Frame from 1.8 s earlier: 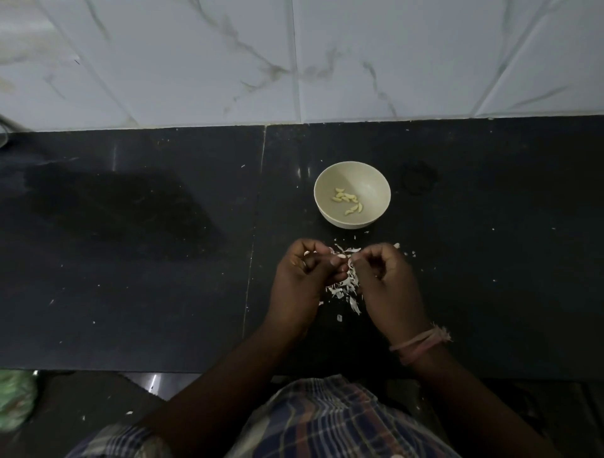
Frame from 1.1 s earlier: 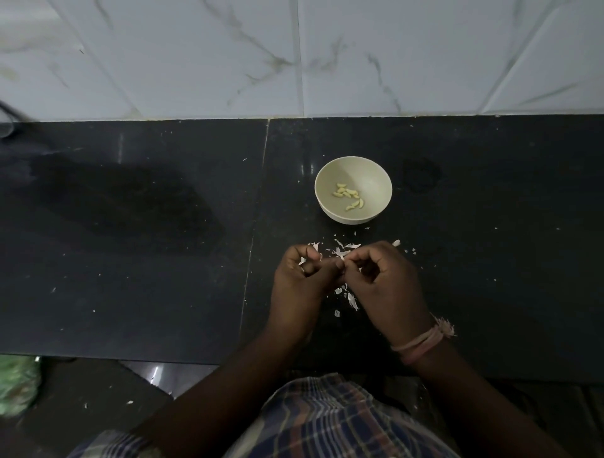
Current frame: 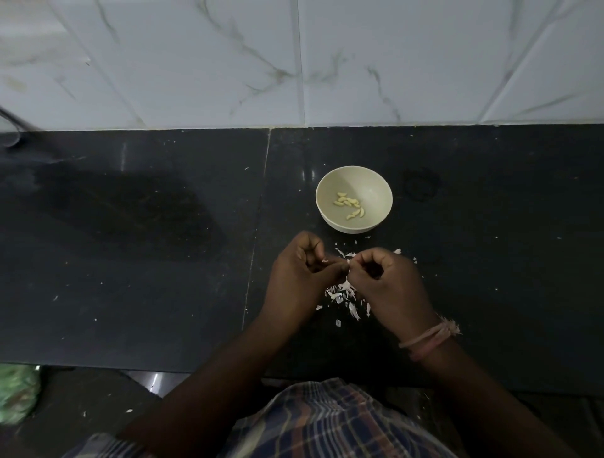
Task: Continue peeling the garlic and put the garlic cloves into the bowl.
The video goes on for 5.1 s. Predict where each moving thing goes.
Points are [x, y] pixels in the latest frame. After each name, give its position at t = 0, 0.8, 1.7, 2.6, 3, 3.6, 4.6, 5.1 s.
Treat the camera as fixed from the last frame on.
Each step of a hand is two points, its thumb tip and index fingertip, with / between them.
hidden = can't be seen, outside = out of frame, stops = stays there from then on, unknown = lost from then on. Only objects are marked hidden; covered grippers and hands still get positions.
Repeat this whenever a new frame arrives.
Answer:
small garlic clove: [347, 263] [348, 260] [352, 256] [349, 257] [351, 255] [344, 257] [339, 243] [335, 242]
left hand: [344, 266]/[322, 261] [341, 264]/[328, 254] [346, 258]/[344, 251] [344, 261]/[343, 252] [344, 261]/[349, 250] [347, 264]/[344, 244] [336, 250]/[339, 237] [331, 246]/[335, 238]
right hand: [350, 268]/[350, 272] [348, 262]/[348, 270] [352, 257]/[350, 265] [351, 256]/[347, 263] [352, 254]/[346, 262] [343, 257]/[343, 263] [360, 247]/[370, 273] [350, 260]/[354, 259]

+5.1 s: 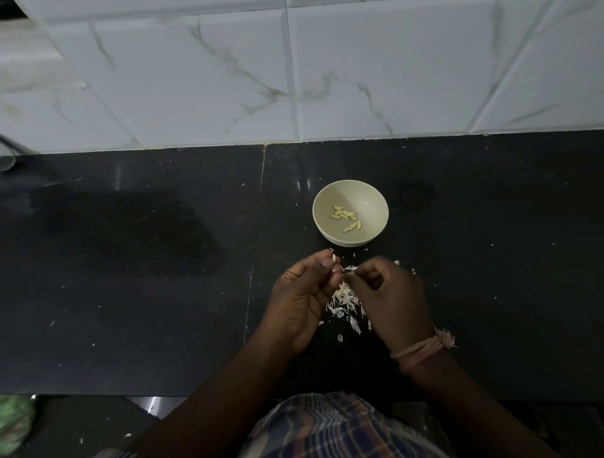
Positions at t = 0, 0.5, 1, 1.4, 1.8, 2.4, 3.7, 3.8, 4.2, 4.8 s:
small garlic clove: [334, 259] [339, 263] [342, 267] [345, 267] [345, 261] [348, 268] hidden hidden hidden hidden
left hand: [330, 263]/[333, 255] [335, 271]/[334, 259] [339, 274]/[339, 267] [340, 271]/[347, 263] [337, 265]/[344, 257] [345, 269]/[355, 266] [339, 237]/[331, 238] [328, 255]/[332, 250] [330, 278]/[344, 279] [324, 288]/[340, 283]
right hand: [349, 275]/[353, 274] [345, 265]/[344, 266] [343, 275]/[342, 276] [349, 263]/[344, 273] [352, 259]/[344, 264] [350, 266]/[349, 274] [361, 279]/[356, 281] [363, 278]/[353, 271] [342, 272]/[339, 262] [349, 279]/[352, 265]

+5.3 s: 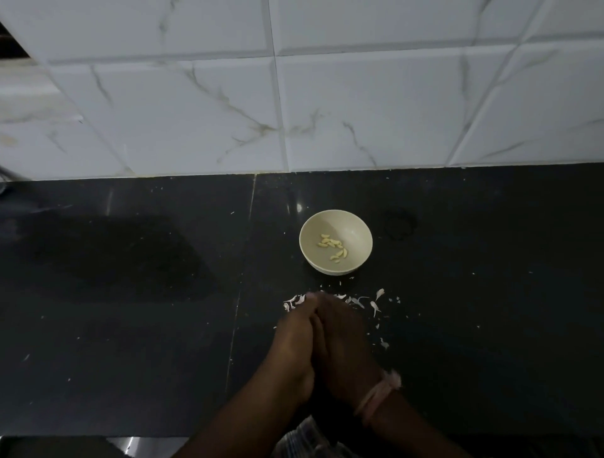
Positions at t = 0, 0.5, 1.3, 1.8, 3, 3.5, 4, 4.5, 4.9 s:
small garlic clove: [379, 294] [379, 294] [379, 294] [379, 294] [379, 294] [379, 294] [379, 294] [362, 298] [346, 301]
left hand: [315, 298]/[338, 307] [307, 287]/[329, 292] [299, 293]/[311, 288] [315, 260]/[319, 266] [321, 265]/[322, 266] [324, 267]/[324, 263] [335, 298]/[339, 294] [348, 308]/[353, 307] [340, 305]/[347, 300]
right hand: [313, 309]/[306, 300] [329, 300]/[322, 287] [365, 246]/[360, 258] [340, 254]/[338, 250] [349, 251]/[345, 248] [349, 241]/[334, 248] [400, 268]/[395, 284] [380, 292]/[377, 297] [349, 304]/[344, 296]

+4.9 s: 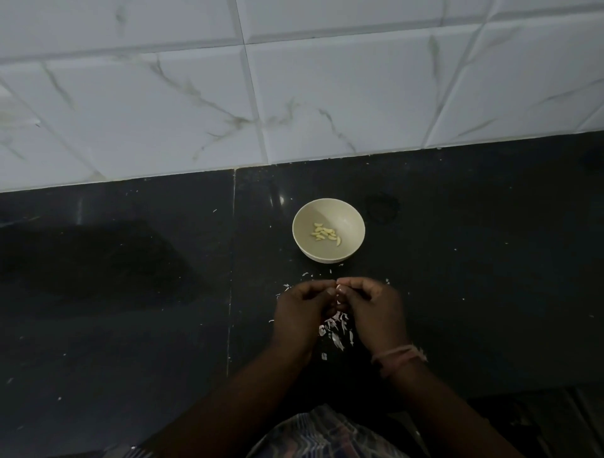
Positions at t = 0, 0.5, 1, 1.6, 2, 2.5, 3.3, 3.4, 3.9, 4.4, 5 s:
small garlic clove: [338, 288] [338, 296] [340, 299] [334, 295] [336, 292] [334, 282] [328, 292] [328, 294] [323, 291] [318, 287] [323, 294]
left hand: [333, 293]/[339, 286] [336, 300]/[343, 296] [338, 306]/[349, 303] [333, 301]/[346, 299] [331, 297]/[342, 299] [329, 285]/[337, 278] [326, 300]/[332, 288] [325, 297]/[330, 290] [307, 291]/[309, 282] [319, 296]/[318, 281] [320, 300]/[319, 292]
right hand: [341, 290]/[336, 283] [347, 297]/[342, 297] [342, 305]/[342, 307] [334, 298]/[334, 311] [337, 294]/[333, 301] [336, 282]/[331, 289] [330, 288]/[322, 295] [330, 288]/[324, 296] [341, 292]/[336, 302] [333, 289]/[328, 293] [327, 294]/[323, 298]

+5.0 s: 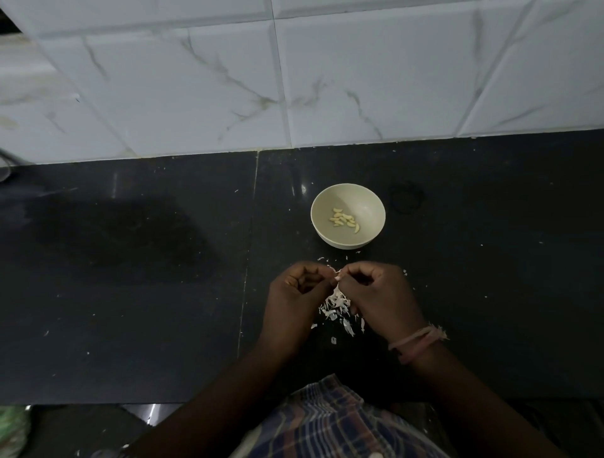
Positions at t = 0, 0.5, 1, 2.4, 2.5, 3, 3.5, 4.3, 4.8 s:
left hand: [333, 283]/[333, 274] [334, 288]/[339, 279] [333, 281]/[337, 276] [322, 287]/[329, 286] [324, 289]/[330, 289] [322, 286]/[326, 285] [323, 286]/[333, 286] [326, 283]/[334, 289] [331, 279]/[340, 282]

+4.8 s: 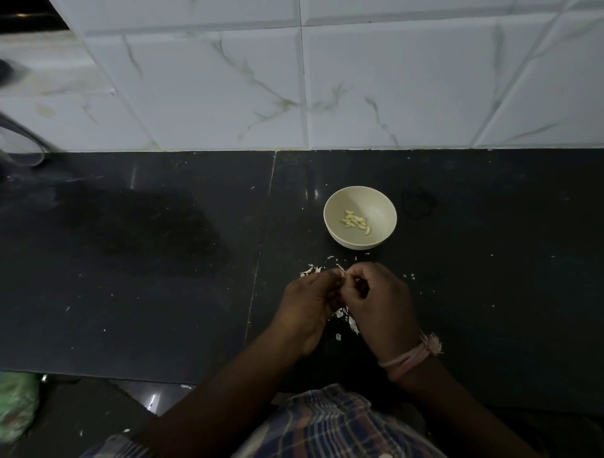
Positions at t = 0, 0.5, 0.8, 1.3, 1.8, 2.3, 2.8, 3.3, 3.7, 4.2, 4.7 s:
small garlic clove: [343, 274] [337, 270] [339, 268] [339, 262] [331, 263] [330, 267] [330, 265] [358, 257] [364, 282] [344, 282] [341, 275]
left hand: [340, 275]/[349, 278] [333, 270]/[339, 269] [335, 270]/[340, 268] [338, 269]/[341, 261] [330, 263]/[334, 259] [328, 266]/[335, 262] [329, 271]/[329, 262] [328, 277]/[333, 265] [313, 278]/[329, 273] [323, 281]/[325, 271] [321, 310]/[334, 288]
right hand: [348, 283]/[347, 279] [340, 276]/[341, 271] [341, 275]/[342, 267] [346, 264]/[344, 263] [361, 269]/[353, 257] [353, 286]/[338, 267] [337, 267]/[337, 261] [354, 260]/[356, 259] [355, 284]/[354, 285] [344, 286]/[340, 283] [345, 279]/[344, 275]

